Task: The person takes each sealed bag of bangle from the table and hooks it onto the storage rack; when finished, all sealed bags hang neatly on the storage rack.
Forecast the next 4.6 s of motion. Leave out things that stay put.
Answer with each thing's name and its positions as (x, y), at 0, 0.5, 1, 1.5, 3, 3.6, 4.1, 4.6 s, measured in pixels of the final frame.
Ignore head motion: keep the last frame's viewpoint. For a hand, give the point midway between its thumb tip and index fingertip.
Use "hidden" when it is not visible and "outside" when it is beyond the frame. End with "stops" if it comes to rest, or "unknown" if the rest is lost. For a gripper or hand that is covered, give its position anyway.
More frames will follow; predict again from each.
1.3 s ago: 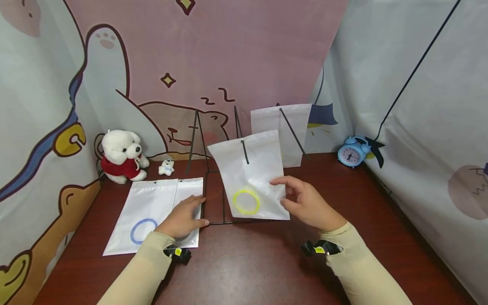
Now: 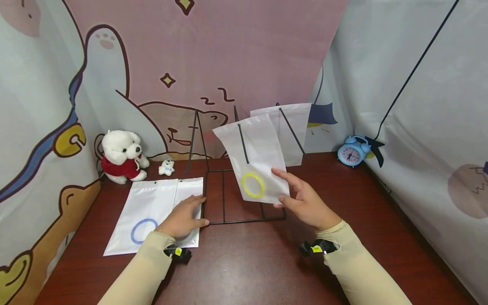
white sealed bag with yellow bangle: (255, 160) (253, 150) (251, 144) (252, 146) (240, 141) stops
right hand: (280, 184) (280, 184) (281, 183) (277, 186) (289, 204) stops

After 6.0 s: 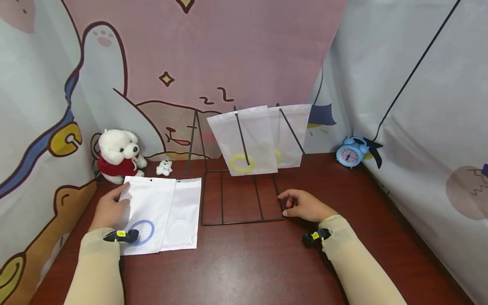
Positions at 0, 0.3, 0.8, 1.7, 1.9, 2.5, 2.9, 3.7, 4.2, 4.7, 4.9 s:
white sealed bag with blue bangle: (143, 214) (141, 215) (140, 217) (139, 209) (145, 207) (174, 208) (179, 206) (185, 199) (201, 198) stops
left hand: (129, 191) (125, 192) (124, 193) (120, 179) (127, 177) (154, 186) (157, 185) (165, 179) (179, 191) (189, 203) (189, 200)

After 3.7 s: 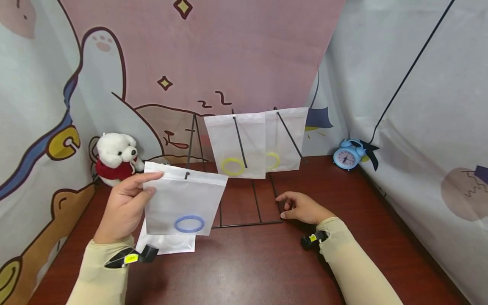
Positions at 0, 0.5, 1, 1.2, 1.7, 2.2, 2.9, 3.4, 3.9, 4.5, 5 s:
white sealed bag with blue bangle: (183, 202) (198, 201) (200, 200) (199, 199) (196, 185) (202, 185) (198, 186) (197, 178) (195, 165) (193, 156) (198, 155)
left hand: (163, 181) (177, 193) (187, 205) (187, 203) (186, 190) (197, 204) (194, 203) (191, 198) (187, 190) (181, 189) (162, 188)

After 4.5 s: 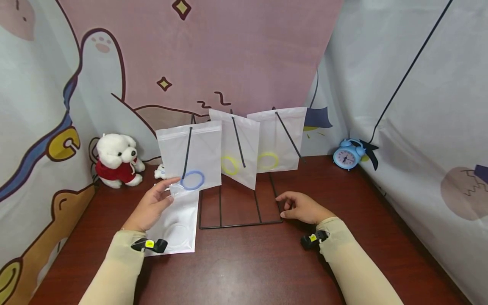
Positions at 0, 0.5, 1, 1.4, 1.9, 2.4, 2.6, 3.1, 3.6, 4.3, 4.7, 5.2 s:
white sealed bag with white bangle: (173, 218) (173, 218) (173, 218) (173, 218) (170, 215) (170, 215) (169, 216) (170, 215) (171, 216) (169, 213) (170, 213) (159, 223)
left hand: (181, 189) (162, 188) (158, 192) (160, 192) (161, 190) (162, 188) (163, 187) (164, 187) (165, 187) (168, 183) (166, 185) (142, 193)

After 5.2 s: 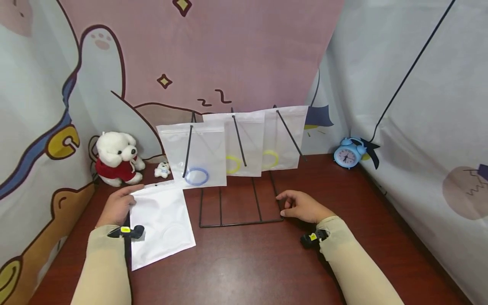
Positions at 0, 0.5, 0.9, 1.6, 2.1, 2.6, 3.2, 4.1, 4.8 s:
white sealed bag with white bangle: (160, 223) (152, 216) (154, 212) (187, 213) (192, 197) (193, 198) (196, 199) (195, 174) (198, 174)
left hand: (142, 192) (129, 186) (132, 178) (162, 181) (165, 175) (175, 182) (186, 193) (185, 178) (194, 195)

